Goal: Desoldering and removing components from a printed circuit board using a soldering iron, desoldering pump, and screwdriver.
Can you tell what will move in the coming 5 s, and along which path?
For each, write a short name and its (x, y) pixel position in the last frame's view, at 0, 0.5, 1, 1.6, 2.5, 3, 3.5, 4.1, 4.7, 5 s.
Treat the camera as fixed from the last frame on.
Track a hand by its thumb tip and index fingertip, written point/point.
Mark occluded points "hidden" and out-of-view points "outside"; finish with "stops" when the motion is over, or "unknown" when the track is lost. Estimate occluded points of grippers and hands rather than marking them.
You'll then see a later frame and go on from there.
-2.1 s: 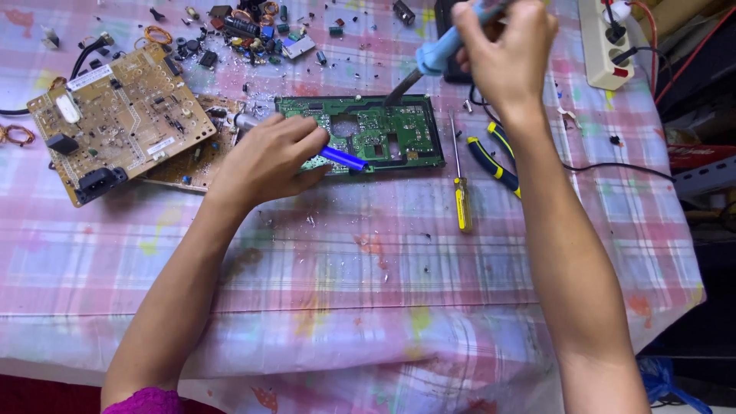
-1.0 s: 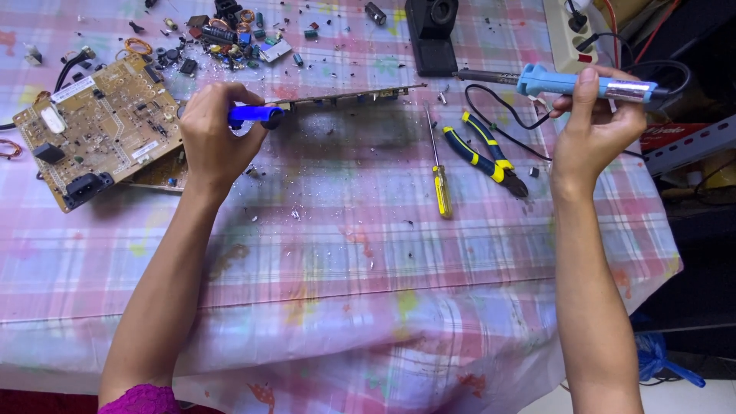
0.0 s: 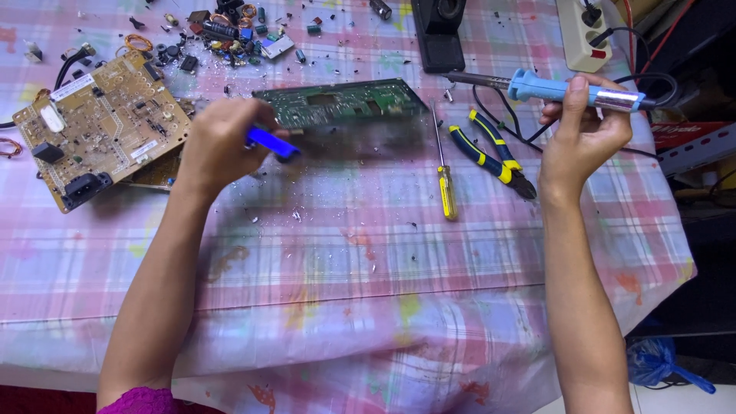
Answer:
green and brown rectangular circuit board with cutouts: (340, 105) (342, 110) (342, 110) (343, 108) (339, 98) (323, 94) (350, 131) (345, 124) stops
light blue soldering iron: (541, 89) (451, 92) (453, 92) (509, 11) (472, 43) stops
blue and silver desoldering pump: (251, 135) (278, 150) (281, 151) (279, 150) (250, 137) (213, 118) (224, 96) (223, 95) (269, 118) (273, 99)
yellow-handled screwdriver: (443, 170) (443, 170) (443, 170) (443, 170) (422, 184) (368, 187) (446, 168) (454, 181) (432, 174) (429, 168)
left hand: (284, 127)/(267, 125) (291, 161)/(301, 146) (293, 162)/(303, 146) (292, 152)/(291, 150) (282, 123)/(285, 118) (252, 94)/(247, 98) (266, 87)/(261, 87) (243, 84)/(238, 80) (293, 115)/(285, 112) (300, 97)/(292, 93)
right hand: (580, 77)/(576, 81) (480, 80)/(478, 79) (482, 82)/(478, 82) (523, 5)/(526, 5) (416, 203)/(425, 174) (381, 211)/(369, 184) (445, 183)/(442, 164) (457, 186)/(451, 175) (432, 177)/(430, 165) (432, 173)/(427, 160)

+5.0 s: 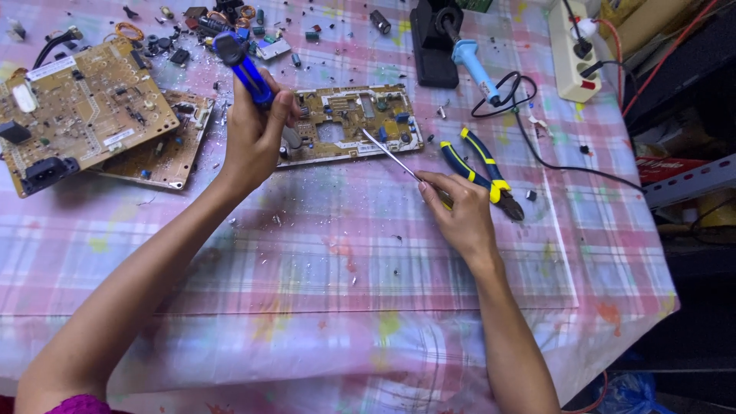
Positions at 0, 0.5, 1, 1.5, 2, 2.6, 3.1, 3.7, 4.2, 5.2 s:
blue and silver desoldering pump: (261, 94) (318, 98) (316, 108) (310, 106) (301, 101) (308, 105) (304, 105) (335, 121) (245, 77) (306, 96)
yellow-handled screwdriver: (419, 181) (412, 181) (405, 176) (412, 179) (427, 181) (414, 177) (410, 177) (415, 178) (415, 215) (410, 154)
left hand: (290, 95)/(282, 90) (336, 100)/(328, 91) (335, 111)/(330, 99) (329, 109)/(324, 97) (315, 103)/(310, 91) (325, 108)/(318, 95) (317, 106)/(311, 94) (358, 128)/(349, 110) (263, 71)/(256, 65) (326, 105)/(320, 91)
right hand: (422, 185)/(417, 173) (412, 185)/(407, 175) (411, 187)/(403, 173) (414, 187)/(406, 172) (428, 187)/(422, 177) (425, 190)/(412, 181) (416, 189)/(408, 178) (418, 181)/(410, 173) (421, 220)/(412, 211) (411, 162)/(410, 146)

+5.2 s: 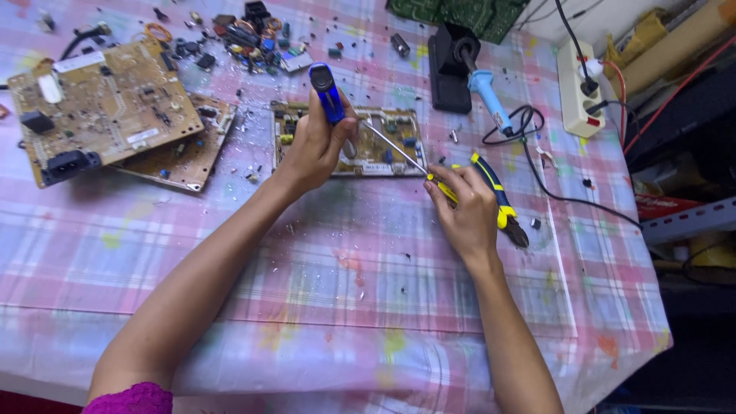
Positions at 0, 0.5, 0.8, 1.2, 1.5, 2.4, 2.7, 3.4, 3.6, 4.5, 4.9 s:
green and brown rectangular circuit board with cutouts: (348, 143) (353, 146) (356, 152) (356, 155) (356, 148) (356, 124) (355, 97) (352, 155) (351, 157) (375, 137) (375, 137)
blue and silver desoldering pump: (335, 113) (296, 96) (308, 92) (284, 148) (242, 123) (185, 184) (183, 197) (230, 190) (237, 194) (270, 203) (285, 200)
yellow-handled screwdriver: (428, 176) (429, 151) (430, 153) (426, 149) (414, 165) (411, 137) (424, 85) (407, 107) (402, 101) (399, 169) (401, 157)
left hand: (353, 124)/(348, 109) (322, 103)/(317, 91) (325, 96)/(320, 83) (306, 155)/(307, 144) (265, 130)/(259, 120) (191, 174)/(166, 169) (186, 193)/(168, 188) (250, 183)/(228, 179) (259, 191)/(237, 186) (291, 201)/(274, 196) (310, 197)/(296, 192)
right hand: (427, 183)/(427, 167) (425, 156)/(429, 139) (426, 158)/(431, 143) (430, 164)/(419, 150) (403, 197)/(403, 175) (412, 156)/(417, 153) (416, 110)/(427, 102) (407, 129)/(410, 127) (403, 125)/(402, 121) (404, 174)/(399, 165) (407, 161)/(400, 152)

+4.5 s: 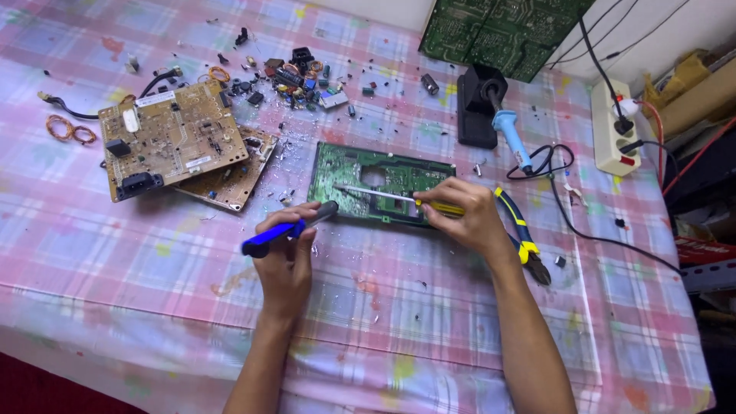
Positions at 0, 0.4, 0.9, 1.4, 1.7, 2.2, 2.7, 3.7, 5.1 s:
blue and silver desoldering pump: (294, 228) (308, 226) (305, 225) (321, 177) (310, 183) (320, 196) (327, 191) (326, 190) (320, 187)
yellow-handled screwdriver: (416, 201) (419, 190) (421, 179) (420, 178) (431, 172) (426, 176) (423, 175) (422, 177) (397, 186)
left hand: (312, 227)/(298, 222) (330, 224)/(317, 220) (325, 223)/(310, 219) (343, 179)/(331, 173) (332, 184)/(318, 179) (348, 195)/(331, 189) (347, 192)/(335, 186) (343, 192)/(335, 184) (337, 193)/(325, 178)
right hand: (421, 206)/(416, 198) (425, 194)/(419, 186) (429, 187)/(438, 168) (446, 173)/(450, 172) (461, 169)/(465, 167) (460, 171)/(463, 171) (454, 172)/(459, 170) (454, 175)/(458, 174) (404, 203)/(411, 189)

